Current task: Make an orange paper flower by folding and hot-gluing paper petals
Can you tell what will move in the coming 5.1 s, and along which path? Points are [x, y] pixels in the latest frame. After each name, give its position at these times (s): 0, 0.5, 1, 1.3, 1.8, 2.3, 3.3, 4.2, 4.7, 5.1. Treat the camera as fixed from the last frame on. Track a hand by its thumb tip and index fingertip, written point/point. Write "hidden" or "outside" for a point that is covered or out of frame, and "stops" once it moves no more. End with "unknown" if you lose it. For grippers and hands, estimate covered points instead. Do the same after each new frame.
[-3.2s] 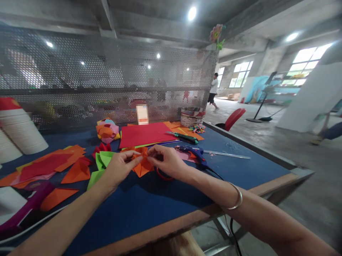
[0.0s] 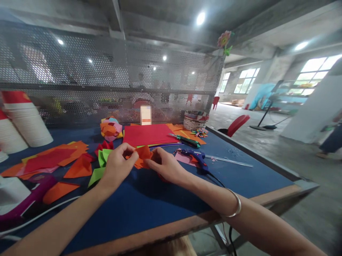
orange folded paper flower piece: [143, 158] [145, 165] [143, 166] [143, 164] [144, 164] [144, 166] [144, 168] [146, 169] stops
left hand: [137, 153]/[136, 155] [148, 159]/[148, 156] [146, 158]/[146, 160] [145, 156]/[144, 157] [145, 158]/[146, 158] [146, 157]/[146, 159] [145, 160]/[146, 160] [144, 162]/[146, 162] [145, 162]/[146, 166] [143, 163]/[144, 167]
right hand: [146, 160]/[149, 158] [154, 163]/[151, 162] [148, 158]/[148, 159] [150, 156]/[152, 160] [151, 158]/[150, 159] [152, 160]/[147, 157] [148, 160]/[149, 161] [151, 161]/[148, 165] [153, 163]/[152, 167] [152, 163]/[151, 168]

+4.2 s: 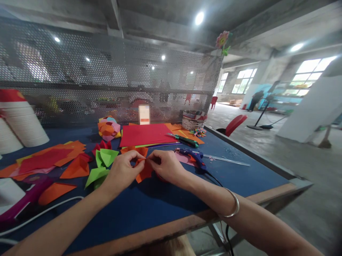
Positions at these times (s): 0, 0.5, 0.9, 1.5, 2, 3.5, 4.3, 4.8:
orange folded paper flower piece: [144, 169] [146, 171] [146, 171] [143, 159] [144, 163] [145, 167] [145, 171] [146, 172]
left hand: [142, 161]/[145, 162] [144, 162]/[144, 166] [141, 163]/[143, 167] [139, 156]/[138, 154] [145, 157]/[146, 159] [147, 160]/[146, 161] [145, 160]/[146, 161] [142, 163]/[144, 165]
right hand: [150, 161]/[147, 164] [151, 163]/[151, 167] [150, 163]/[150, 168] [152, 161]/[150, 161] [151, 158]/[147, 157] [151, 160]/[147, 164] stops

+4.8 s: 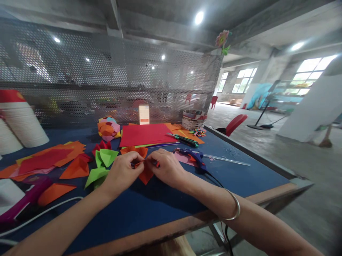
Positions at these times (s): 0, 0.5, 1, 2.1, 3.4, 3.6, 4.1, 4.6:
orange folded paper flower piece: [146, 172] [146, 172] [141, 158] [144, 167] [143, 166] [143, 165] [183, 164] [182, 164]
blue hot glue gun: [194, 155] [194, 155] [194, 155] [194, 155] [192, 153] [193, 154] [194, 153] [183, 148]
left hand: [142, 163]/[144, 165] [141, 164]/[143, 168] [136, 152]/[135, 153] [142, 163]/[143, 167] [145, 162]/[145, 165] [144, 161]/[145, 163] [180, 162]/[183, 162] [178, 161]/[181, 163]
right hand: [150, 162]/[147, 166] [151, 162]/[149, 169] [148, 158]/[152, 167] [149, 160]/[150, 161] [191, 157]/[206, 167] [191, 160]/[207, 167] [197, 160]/[207, 165] unknown

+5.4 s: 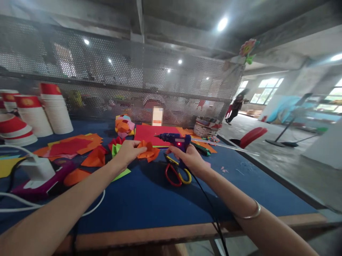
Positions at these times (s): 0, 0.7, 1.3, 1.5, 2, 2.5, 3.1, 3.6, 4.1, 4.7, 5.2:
orange folded paper flower piece: [149, 151] [149, 153] [149, 153] [149, 153] [148, 152] [147, 151] [148, 151] [148, 152] [148, 153] [151, 157] [152, 160]
blue hot glue gun: [176, 139] [172, 151] [171, 151] [171, 152] [171, 151] [176, 151] [207, 150] [205, 155] stops
left hand: [150, 150]/[148, 149] [148, 152]/[147, 154] [148, 151]/[147, 155] [149, 150]/[145, 155] [148, 150]/[145, 153] [146, 147]/[143, 149] [149, 148]/[146, 151] [150, 149]/[147, 151] [149, 152]/[148, 153] [159, 158]/[157, 156] [158, 161]/[155, 162]
right hand: [169, 147]/[168, 153] [167, 156]/[168, 159] [166, 157]/[171, 162] [166, 157]/[171, 162] [166, 157]/[170, 162] [170, 156]/[172, 157] [199, 156]/[205, 162] [203, 163]/[205, 163] [215, 172]/[220, 167] [156, 149]/[160, 154] [156, 157]/[158, 159]

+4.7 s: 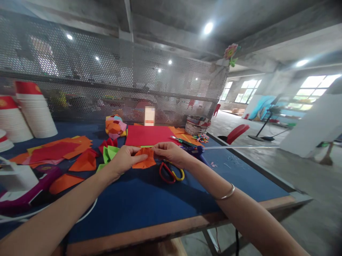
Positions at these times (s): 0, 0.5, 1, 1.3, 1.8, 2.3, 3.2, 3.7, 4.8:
left hand: [152, 158]/[150, 156] [152, 160]/[149, 162] [149, 160]/[146, 163] [148, 162]/[145, 165] [148, 159]/[145, 162] [150, 160]/[146, 163] [148, 160]/[147, 162] [148, 154]/[146, 155] [146, 157]/[148, 158]
right hand: [149, 149]/[154, 153] [149, 156]/[152, 158] [152, 157]/[150, 159] [151, 158]/[149, 160] [151, 155]/[151, 161] [153, 159]/[152, 163] [154, 150]/[152, 157] [152, 151]/[153, 161] [153, 156]/[150, 155]

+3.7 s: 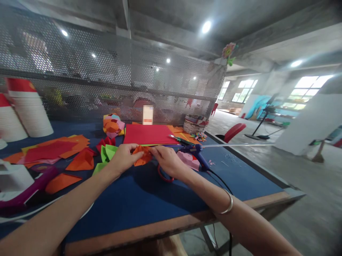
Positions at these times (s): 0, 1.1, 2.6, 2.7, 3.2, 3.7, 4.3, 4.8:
blue hot glue gun: [193, 150] [193, 150] [198, 137] [192, 136] [166, 153] stops
right hand: [151, 150]/[152, 159] [152, 155]/[149, 154] [190, 141]/[191, 148] [185, 141]/[185, 147] [160, 160]/[162, 159] stops

